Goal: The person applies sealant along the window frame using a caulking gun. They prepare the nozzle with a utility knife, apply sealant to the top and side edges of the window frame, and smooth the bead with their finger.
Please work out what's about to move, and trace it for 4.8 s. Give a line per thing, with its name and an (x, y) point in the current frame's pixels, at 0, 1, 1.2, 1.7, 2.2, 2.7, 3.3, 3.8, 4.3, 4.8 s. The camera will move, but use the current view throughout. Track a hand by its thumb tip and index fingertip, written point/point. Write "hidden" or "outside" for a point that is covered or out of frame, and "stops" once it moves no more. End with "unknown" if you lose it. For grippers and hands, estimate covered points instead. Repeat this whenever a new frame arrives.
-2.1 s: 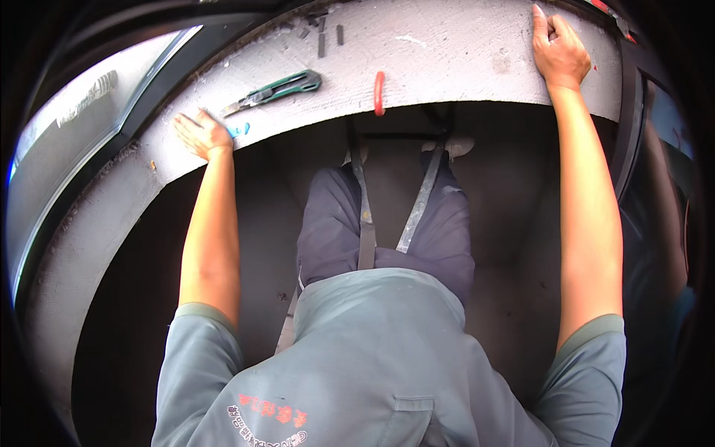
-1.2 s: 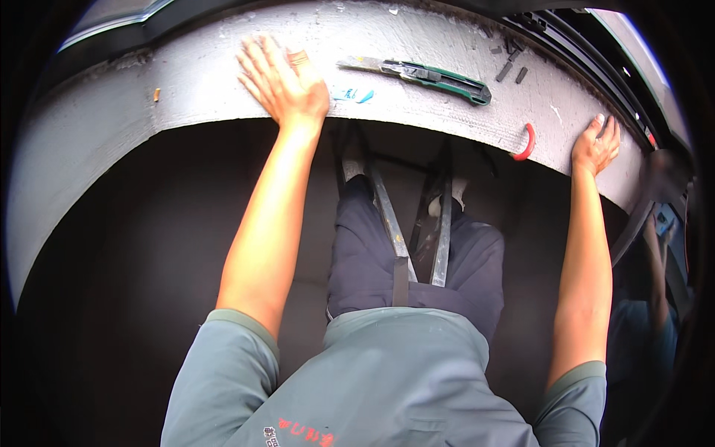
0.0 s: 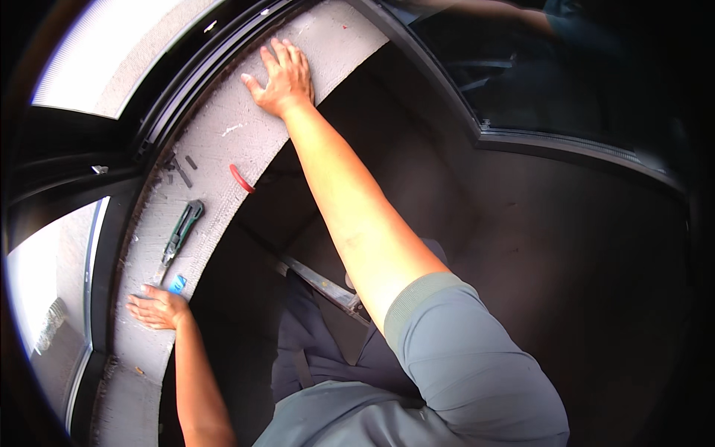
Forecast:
black caulking gun with red hook: (247, 187) (264, 191) (275, 219) (285, 440) outside (306, 336) (353, 440) outside outside outside
left hand: (145, 285)/(128, 296) (150, 271)/(131, 287) (150, 270)/(131, 284) (171, 312)/(171, 311) (236, 363)/(257, 339) (330, 409)/(329, 380) (329, 439)/(330, 412) outside/(353, 443) outside outside
right hand: (245, 78)/(266, 47) (249, 176)/(267, 184) (273, 205)/(292, 214) (287, 401)/(331, 397) outside (577, 232)/(566, 225) (499, 356)/(487, 266) (461, 356)/(457, 323) (342, 373)/(327, 361) (337, 329)/(334, 306)

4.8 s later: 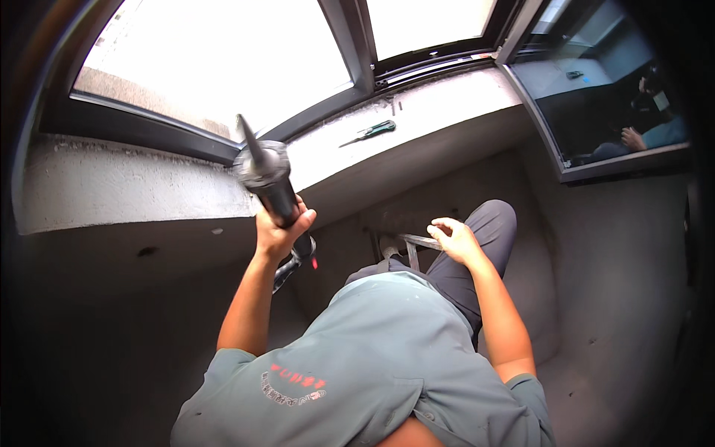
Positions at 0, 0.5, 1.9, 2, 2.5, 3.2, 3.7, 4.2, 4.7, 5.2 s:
black caulking gun with red hook: (279, 203) (326, 244) (331, 241) (329, 241) (327, 241) (326, 241) (323, 242) (317, 239) stops
green utility knife: (371, 132) (371, 132) (353, 179) (352, 178) (352, 178) (350, 178) (345, 177) (355, 180) stops
left hand: (311, 216)/(297, 211) (343, 250)/(333, 252) (339, 247)/(330, 251) (337, 248)/(328, 251) (334, 248)/(325, 251) (331, 248)/(322, 250) (330, 248)/(321, 250) stops
right hand: (429, 231)/(434, 225) (401, 171)/(402, 152) (353, 181)/(366, 180) (353, 181)/(366, 181) (351, 182)/(364, 179) (350, 183)/(364, 180) (344, 181)/(359, 179) (357, 184)/(372, 186) stops

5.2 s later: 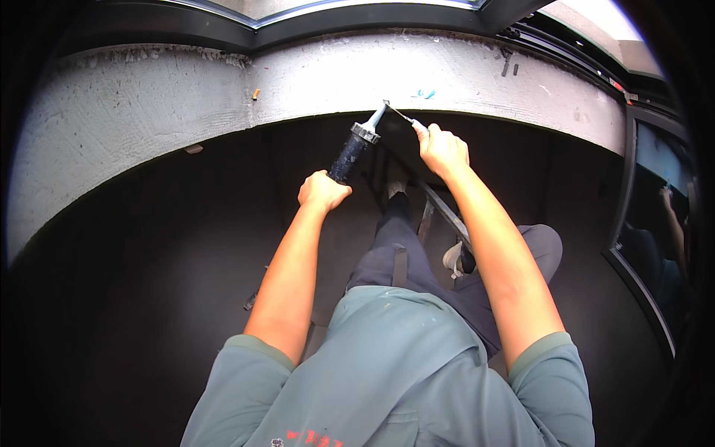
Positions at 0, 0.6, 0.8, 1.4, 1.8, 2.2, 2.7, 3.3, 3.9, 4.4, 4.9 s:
black caulking gun with red hook: (336, 177) (335, 174) (338, 173) (343, 179) (352, 188) (357, 185) (372, 201) (461, 295) (464, 321) (459, 370) (463, 429)
green utility knife: (418, 126) (420, 128) (416, 124) (421, 118) (482, 136) (493, 159) (509, 174) (580, 384) (591, 374) (580, 409) (544, 430)
left hand: (343, 192)/(330, 184) (342, 191)/(329, 182) (343, 189)/(331, 180) (352, 195)/(341, 188) (364, 197)/(350, 193) (367, 194)/(352, 190) (379, 214)/(363, 199) (447, 265)/(445, 237) (458, 299)/(441, 274) (432, 360)/(459, 321) outside/(512, 360)
right hand: (415, 128)/(431, 137) (418, 129)/(434, 140) (414, 126)/(431, 134) (418, 119)/(431, 129) (473, 144)/(477, 153) (483, 162)/(479, 165) (475, 188)/(477, 188) (514, 388)/(537, 364) (531, 382)/(543, 365) (510, 426)/(526, 410) outside/(498, 435)

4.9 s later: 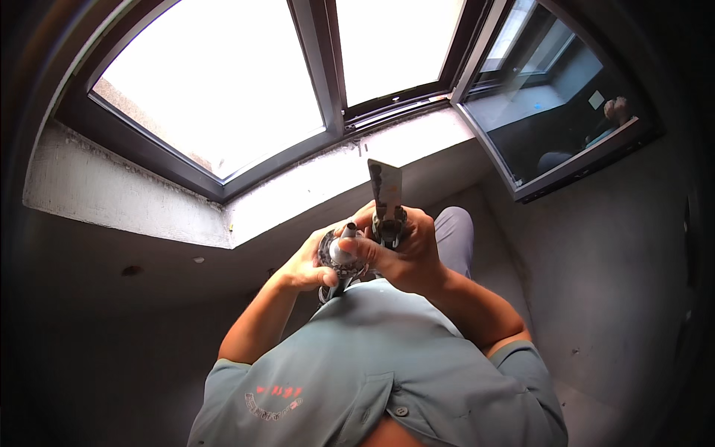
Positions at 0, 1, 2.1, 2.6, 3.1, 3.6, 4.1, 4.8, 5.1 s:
black caulking gun with red hook: (340, 257) (321, 263) (316, 283) (315, 289) (318, 296) (307, 297) (307, 295) (313, 279) (309, 288)
green utility knife: (388, 215) (375, 257) (355, 273) (358, 284) (354, 287) (356, 284) (392, 260) (418, 229) (436, 169)
left hand: (334, 279)/(367, 230) (335, 255)/(349, 241) (334, 277)/(332, 263) (336, 288)/(332, 272) (329, 297)/(335, 280) (327, 295)/(327, 279) (319, 295)/(322, 279) (324, 275)/(328, 268) (321, 283)/(323, 279)
right hand: (346, 246)/(352, 235) (379, 273)/(388, 241) (364, 286)/(374, 255) (364, 297)/(375, 267) (363, 301)/(372, 272) (361, 295)/(370, 269) (399, 272)/(407, 261) (412, 241)/(421, 238) (435, 178)/(440, 176)

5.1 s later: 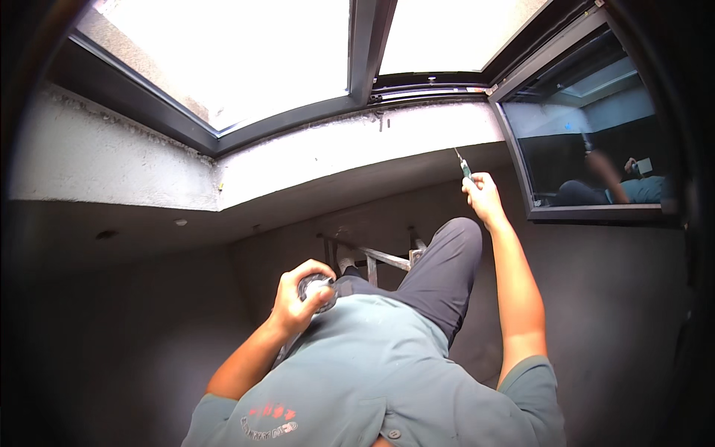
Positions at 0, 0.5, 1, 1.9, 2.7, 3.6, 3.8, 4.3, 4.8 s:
black caulking gun with red hook: (315, 293) (320, 294) (357, 310) (354, 319) (367, 303) (399, 328) (403, 331) (412, 335) (412, 338)
green utility knife: (466, 170) (457, 111) (438, 118) (375, 176) (408, 218) (430, 288) (435, 294) (455, 287) (455, 308)
left hand: (332, 293)/(331, 281) (329, 289)/(328, 286) (363, 307)/(352, 300) (364, 311)/(359, 304) (384, 284)/(376, 288) (424, 314)/(412, 313) (431, 324)/(415, 315) (441, 334)/(420, 322) (442, 337)/(420, 324)
right hand: (463, 180)/(468, 179) (458, 115)/(458, 125) (442, 123)/(439, 125) (381, 185)/(376, 171) (415, 230)/(397, 226) (443, 299)/(411, 281) (447, 303)/(415, 285) (477, 288)/(439, 290) (473, 299)/(455, 318)

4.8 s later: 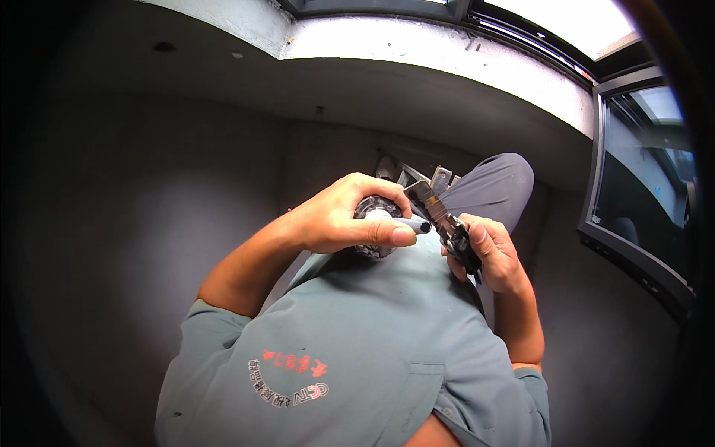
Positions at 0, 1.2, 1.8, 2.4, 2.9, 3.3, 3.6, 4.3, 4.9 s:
black caulking gun with red hook: (375, 228) (374, 225) (378, 192) (357, 146) (348, 111) (352, 112) (357, 112) (364, 107) (358, 110)
green utility knife: (452, 232) (448, 246) (481, 164) (490, 151) (431, 116) (452, 86) (435, 98) (403, 77) (389, 87)
left hand: (410, 243)/(400, 227) (402, 240)/(400, 224) (410, 190)/(400, 193) (384, 112)/(379, 130) (374, 83)/(368, 102) (376, 85)/(368, 101) (377, 81)/(369, 97) (383, 80)/(370, 99) (377, 87)/(367, 100)
right hand: (480, 228)/(447, 253) (460, 218)/(437, 259) (469, 188)/(460, 181) (472, 148)/(478, 148) (447, 105)/(437, 86) (437, 90)/(457, 69) (424, 96)/(426, 93) (396, 78)/(402, 75) (382, 85)/(395, 87)

